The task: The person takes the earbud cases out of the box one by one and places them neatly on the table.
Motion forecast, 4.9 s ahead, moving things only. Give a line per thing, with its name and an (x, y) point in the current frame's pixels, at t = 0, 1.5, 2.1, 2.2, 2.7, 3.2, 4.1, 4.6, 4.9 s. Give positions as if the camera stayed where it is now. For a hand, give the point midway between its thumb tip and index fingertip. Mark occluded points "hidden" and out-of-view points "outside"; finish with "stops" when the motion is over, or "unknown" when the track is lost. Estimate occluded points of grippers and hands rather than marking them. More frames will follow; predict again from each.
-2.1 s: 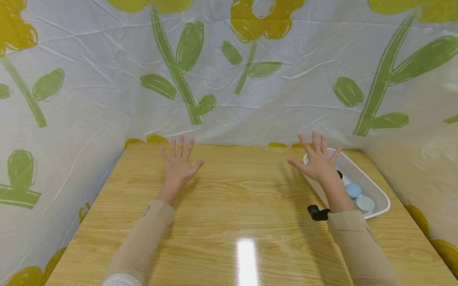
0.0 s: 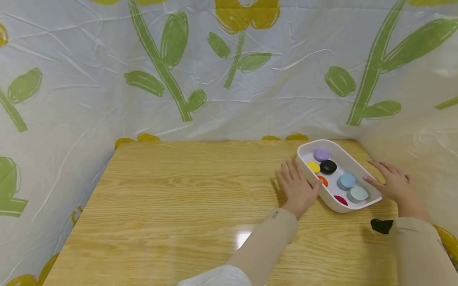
white plastic box: (338, 176) (324, 183) (314, 191) (311, 194) (301, 200) (292, 207) (293, 207) (285, 207) (279, 208)
yellow earbud case: (313, 167) (303, 172) (294, 179) (291, 180) (282, 185) (274, 190) (274, 191) (267, 191) (261, 191)
orange earbud case: (323, 181) (308, 186) (295, 193) (293, 195) (282, 201) (272, 208) (272, 208) (265, 208) (258, 209)
magenta earbud case: (341, 200) (321, 209) (304, 218) (301, 220) (290, 227) (279, 235) (279, 236) (272, 236) (265, 237)
lavender earbud case: (321, 155) (317, 162) (310, 169) (309, 171) (300, 175) (292, 181) (293, 181) (286, 181) (279, 181)
black earbud case: (328, 167) (320, 175) (310, 182) (309, 184) (299, 189) (291, 195) (292, 196) (284, 195) (278, 196)
left hand: (316, 170) (308, 178) (295, 184) (293, 186) unknown
right hand: (373, 167) (360, 182) (350, 193) (349, 195) (340, 202) unknown

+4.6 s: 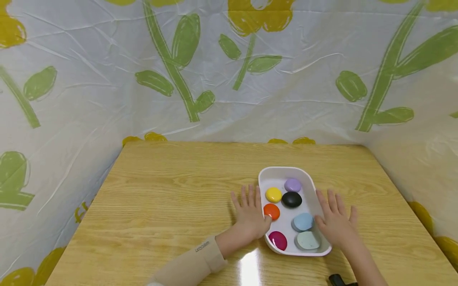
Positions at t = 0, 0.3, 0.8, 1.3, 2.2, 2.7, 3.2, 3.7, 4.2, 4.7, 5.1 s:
white plastic box: (292, 211) (285, 212) (280, 213) stops
yellow earbud case: (273, 195) (267, 195) (262, 196) (261, 198) hidden hidden hidden hidden hidden hidden hidden
orange earbud case: (271, 211) (264, 212) (259, 214) stops
magenta earbud case: (278, 241) (270, 241) (264, 244) stops
lavender earbud case: (293, 185) (286, 185) (281, 186) stops
black earbud case: (291, 199) (285, 200) (279, 202) stops
left hand: (271, 200) (264, 201) (258, 203) (258, 202) (283, 195) (280, 202) (280, 201) (281, 193) (261, 172) (247, 178) (243, 184)
right hand: (323, 202) (317, 202) (311, 204) unknown

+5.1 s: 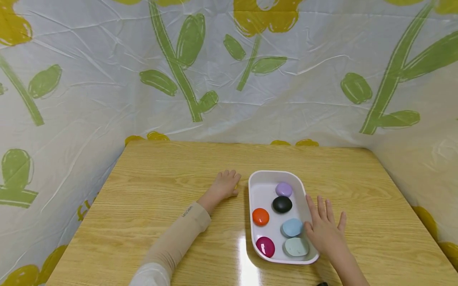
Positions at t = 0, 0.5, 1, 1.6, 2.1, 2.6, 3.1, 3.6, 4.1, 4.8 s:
orange earbud case: (260, 216) (260, 216) (260, 216) (260, 216) (266, 220) (261, 206) (257, 193) (252, 179) (219, 173) (214, 184)
left hand: (246, 185) (246, 185) (261, 176) (280, 205) (280, 219) (279, 222) (283, 213) (263, 179) (231, 172) (225, 183)

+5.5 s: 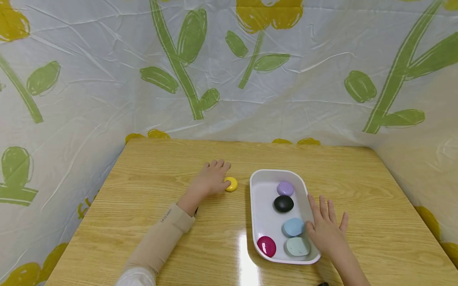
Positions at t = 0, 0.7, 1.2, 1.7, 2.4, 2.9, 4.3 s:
left hand: (239, 174) (285, 227) (286, 247) (284, 247) (287, 243) (285, 216) (209, 179)

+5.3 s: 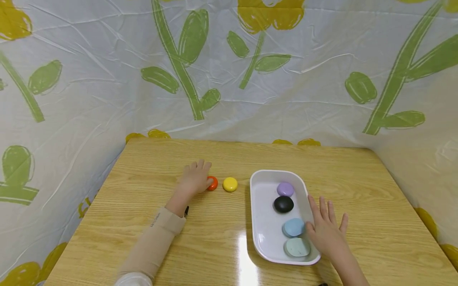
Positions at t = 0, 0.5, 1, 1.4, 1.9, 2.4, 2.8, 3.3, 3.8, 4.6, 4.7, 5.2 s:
lavender earbud case: (286, 189) (286, 189) (286, 189) (286, 189) (289, 190) (284, 188) (282, 186) (260, 173) (211, 167) (174, 181) stops
left hand: (219, 171) (270, 178) (290, 193) (294, 194) (296, 197) (292, 197) (291, 195) (270, 181) (224, 175) (185, 180) stops

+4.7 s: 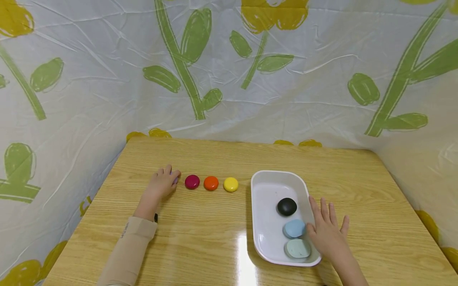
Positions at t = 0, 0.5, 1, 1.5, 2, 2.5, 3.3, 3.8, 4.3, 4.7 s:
black earbud case: (287, 207) (287, 207) (287, 207) (287, 207) (287, 207) (287, 207) (289, 208) (281, 198) (258, 187) (241, 192)
left hand: (185, 180) (187, 181) (195, 171) (247, 175) (290, 195) (301, 206) (302, 213) (294, 202) (271, 189) (254, 193)

